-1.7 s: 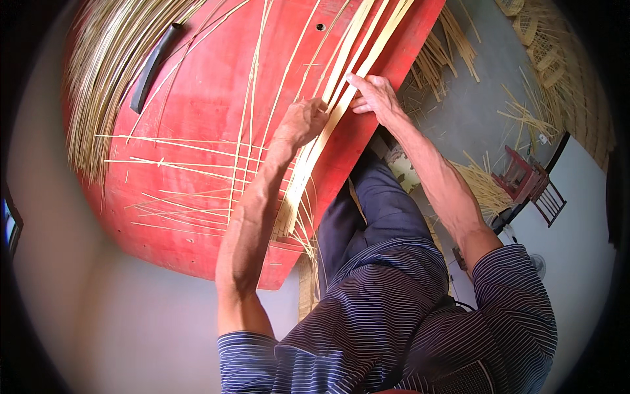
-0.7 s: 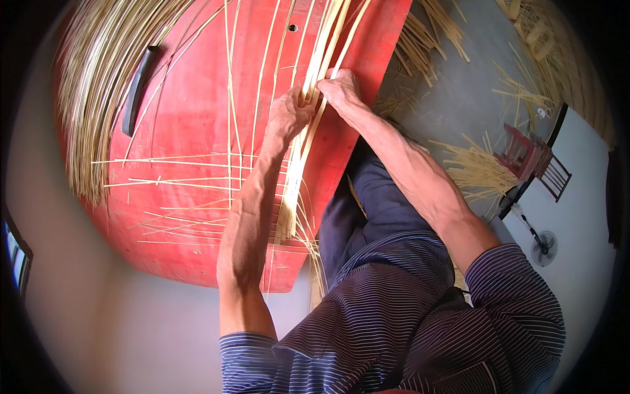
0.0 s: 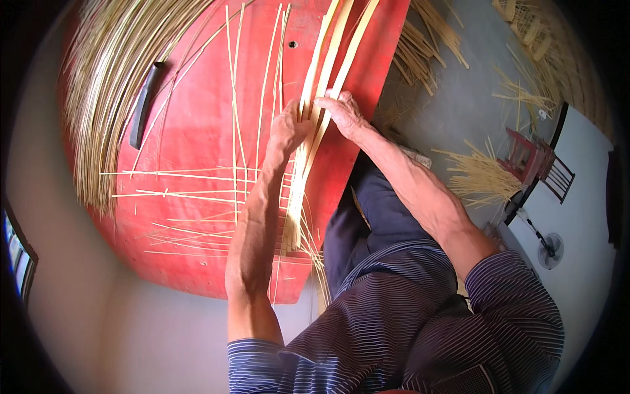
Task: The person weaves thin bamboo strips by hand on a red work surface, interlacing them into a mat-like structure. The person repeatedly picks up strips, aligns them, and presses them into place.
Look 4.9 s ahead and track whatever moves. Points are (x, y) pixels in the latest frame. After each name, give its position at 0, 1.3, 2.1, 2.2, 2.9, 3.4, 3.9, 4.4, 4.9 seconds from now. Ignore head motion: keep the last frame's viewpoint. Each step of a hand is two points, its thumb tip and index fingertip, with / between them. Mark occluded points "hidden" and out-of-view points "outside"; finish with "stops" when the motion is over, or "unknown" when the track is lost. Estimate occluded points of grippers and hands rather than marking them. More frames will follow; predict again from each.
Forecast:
bunch of wide flat bamboo strips: (317, 103) (309, 144) (313, 142) (313, 140) (304, 146) (306, 148) (308, 157) (313, 154) (311, 152)
left hand: (306, 120)/(301, 109) (236, 116)/(234, 107) (204, 155)/(200, 159) (259, 152)/(257, 150) (293, 168)/(290, 168) (291, 164)/(294, 159) (283, 173)/(288, 168) (293, 168)/(294, 160) (294, 165)/(299, 160)
right hand: (317, 100)/(317, 103) (315, 95)/(308, 93) (309, 118)/(309, 115) (306, 120)/(306, 116) (302, 116)/(298, 117) (306, 114)/(302, 117) (310, 112)/(306, 115) (317, 108)/(309, 109) (311, 110)/(305, 114)

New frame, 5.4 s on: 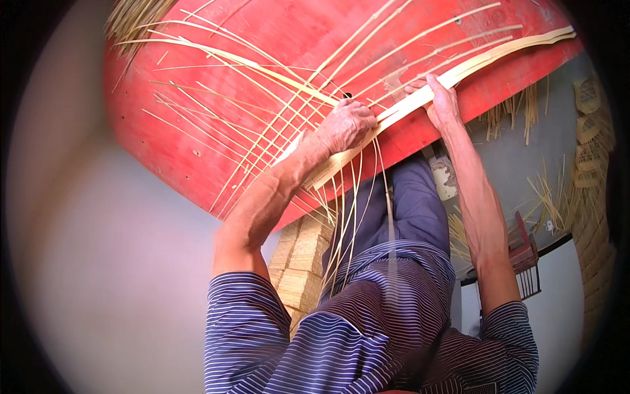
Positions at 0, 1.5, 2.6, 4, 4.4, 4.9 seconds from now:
bunch of wide flat bamboo strips: (402, 108) (414, 98) (359, 95) (344, 93) (345, 86) (324, 82)
left hand: (366, 132)/(373, 126) (377, 139)/(371, 136) (355, 136)/(353, 134) (355, 135)/(357, 129) (347, 107)/(351, 97) (344, 101)/(335, 91)
right hand: (429, 75)/(418, 76) (439, 71)/(436, 70) (372, 151)/(376, 127) (362, 132)/(364, 129) (354, 135)/(359, 124) (357, 136)/(367, 107)

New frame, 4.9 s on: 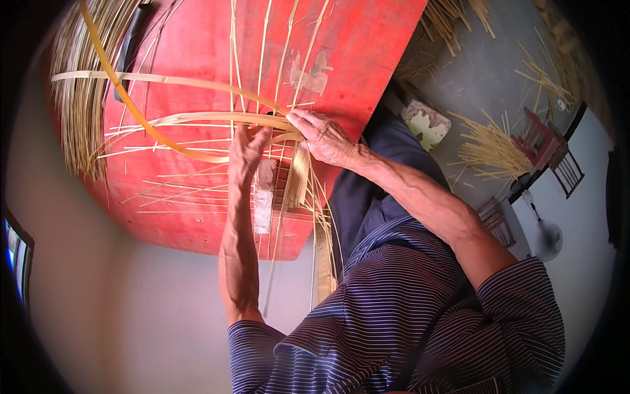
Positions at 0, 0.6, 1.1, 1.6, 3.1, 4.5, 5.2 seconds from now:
bunch of wide flat bamboo strips: (241, 118) (225, 107) (226, 115) (239, 107) (225, 85) (236, 95) (227, 95)
left hand: (266, 124)/(259, 116) (255, 120)/(257, 109) (258, 127)/(250, 118) (246, 109)/(243, 89) (275, 87)/(290, 81) (288, 98)/(280, 96) (257, 96)/(266, 104)
right hand: (302, 143)/(291, 114) (301, 142)/(287, 117) (301, 142)/(285, 121) (302, 140)/(284, 132) (310, 140)/(292, 131) (304, 140)/(288, 134) (309, 134)/(287, 132)

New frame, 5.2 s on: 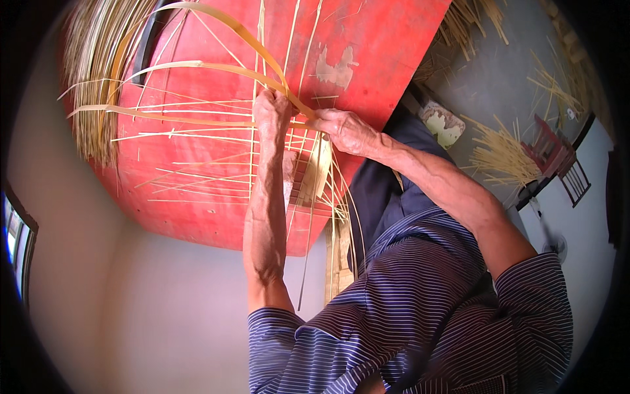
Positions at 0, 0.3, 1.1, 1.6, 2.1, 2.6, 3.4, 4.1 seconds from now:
bunch of wide flat bamboo strips: (251, 84) (252, 83) (256, 99) (244, 103) (225, 111) (226, 98) (230, 106) (229, 106)
left hand: (281, 87)/(289, 96) (279, 97)/(284, 103) (306, 138)/(310, 129) (306, 143)/(310, 130) (252, 120)/(258, 124) (252, 115)/(254, 107) (259, 111)/(262, 119) (261, 126)/(260, 123)
right hand: (331, 127)/(309, 124) (327, 127)/(309, 124) (334, 123)/(322, 108) (312, 127)/(299, 115) (314, 127)/(300, 117) (318, 130)/(304, 118) (316, 129)/(303, 119) (312, 128)/(304, 119)

